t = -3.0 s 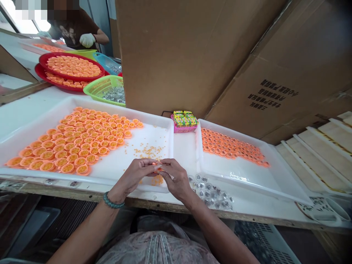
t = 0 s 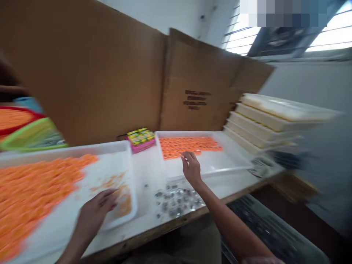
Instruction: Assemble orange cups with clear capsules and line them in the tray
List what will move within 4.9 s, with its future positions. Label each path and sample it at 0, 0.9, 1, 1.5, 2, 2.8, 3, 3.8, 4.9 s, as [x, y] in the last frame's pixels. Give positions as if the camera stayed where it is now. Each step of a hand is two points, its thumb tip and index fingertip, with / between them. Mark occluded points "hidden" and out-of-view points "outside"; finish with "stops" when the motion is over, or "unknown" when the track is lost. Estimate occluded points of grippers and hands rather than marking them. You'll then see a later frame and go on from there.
orange cup: hidden hidden [47, 218] [56, 216] [73, 204] [78, 206] [77, 202] [103, 194] [104, 196]
clear capsule: [146, 186] [146, 186] [146, 186] [146, 186] [146, 186] hidden hidden [147, 182] [106, 194]
right hand: [185, 161]/[181, 158] [144, 211]/[143, 212] [144, 211]/[143, 212] [145, 211]/[145, 214] [145, 211]/[144, 214] [106, 197]/[100, 200] [128, 181]/[123, 179] [147, 182]/[146, 181] [108, 190]/[110, 191]

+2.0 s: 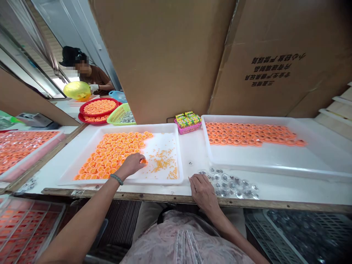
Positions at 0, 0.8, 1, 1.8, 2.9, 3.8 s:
orange cup: [143, 161] [147, 162] [147, 159] [162, 159] stops
clear capsule: [190, 163] hidden hidden [193, 159] [164, 159] [163, 160]
left hand: [145, 164]/[144, 163] [151, 164]/[151, 158] [148, 158]/[151, 157] [161, 156]/[162, 153] [161, 157]/[164, 155] [163, 161]/[165, 157]
right hand: [192, 181]/[190, 184] [163, 161]/[160, 163] [178, 154]/[174, 153] [194, 159]/[192, 159] [166, 157]/[166, 158] [166, 159]/[167, 160]

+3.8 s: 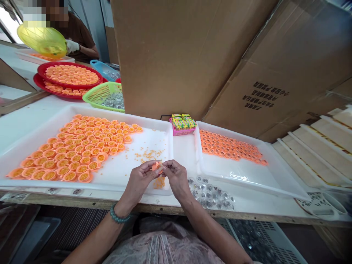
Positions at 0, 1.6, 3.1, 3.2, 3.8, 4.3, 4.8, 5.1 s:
orange cup: hidden hidden [149, 159] [150, 159] [154, 161] [157, 166] stops
left hand: [159, 168]/[160, 162] [167, 171]/[164, 168] [148, 156]/[150, 152] [150, 156]/[151, 152] [155, 158]/[153, 155] [159, 160]/[159, 163] [158, 162]/[157, 160] [157, 161]/[158, 160]

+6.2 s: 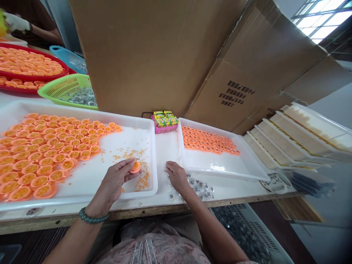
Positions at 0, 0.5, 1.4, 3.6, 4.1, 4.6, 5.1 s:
orange cup: [135, 167] [135, 167] [131, 162] [231, 154] hidden hidden hidden
clear capsule: [167, 171] [158, 163] [132, 161] hidden hidden hidden hidden
left hand: [136, 162]/[137, 161] [137, 161]/[138, 161] [129, 159]/[131, 157] unknown
right hand: [166, 169]/[163, 168] [160, 163]/[159, 158] [136, 159]/[140, 162] [228, 145]/[230, 144] [273, 191]/[269, 189] [222, 180]/[218, 177] [106, 153]/[109, 151]

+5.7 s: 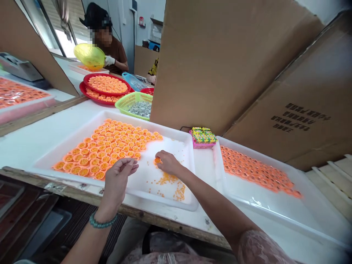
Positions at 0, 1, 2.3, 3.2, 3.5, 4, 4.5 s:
orange cup: [158, 161] [172, 176] [176, 175] stops
clear capsule: [204, 188] [204, 188] [204, 188] [205, 186] [199, 184] [192, 177] [181, 172]
left hand: [134, 160]/[134, 160] [174, 179]/[170, 162] [174, 172]/[175, 171] [177, 173]/[176, 171] [176, 172]/[174, 171] [179, 172]/[175, 171] [177, 169]/[178, 168]
right hand: [159, 164]/[156, 160] [168, 181]/[165, 172] [178, 180]/[177, 166] [208, 189]/[206, 189] [204, 186]/[202, 188] [201, 177]/[200, 174] [188, 173]/[187, 169]

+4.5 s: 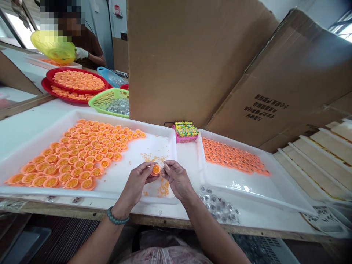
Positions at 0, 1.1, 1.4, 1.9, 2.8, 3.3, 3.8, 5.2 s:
orange cup: [156, 170] [155, 173] [158, 170] [162, 175] [233, 165] hidden hidden hidden
clear capsule: [163, 167] [156, 172] [159, 169] [163, 174] hidden hidden hidden hidden
left hand: [155, 166]/[157, 164] [159, 171]/[160, 168] [161, 174]/[156, 161] [165, 179]/[160, 165] unknown
right hand: [166, 168]/[166, 164] [159, 171]/[161, 173] [162, 169]/[162, 164] [161, 177]/[160, 175] [241, 159]/[240, 157] unknown

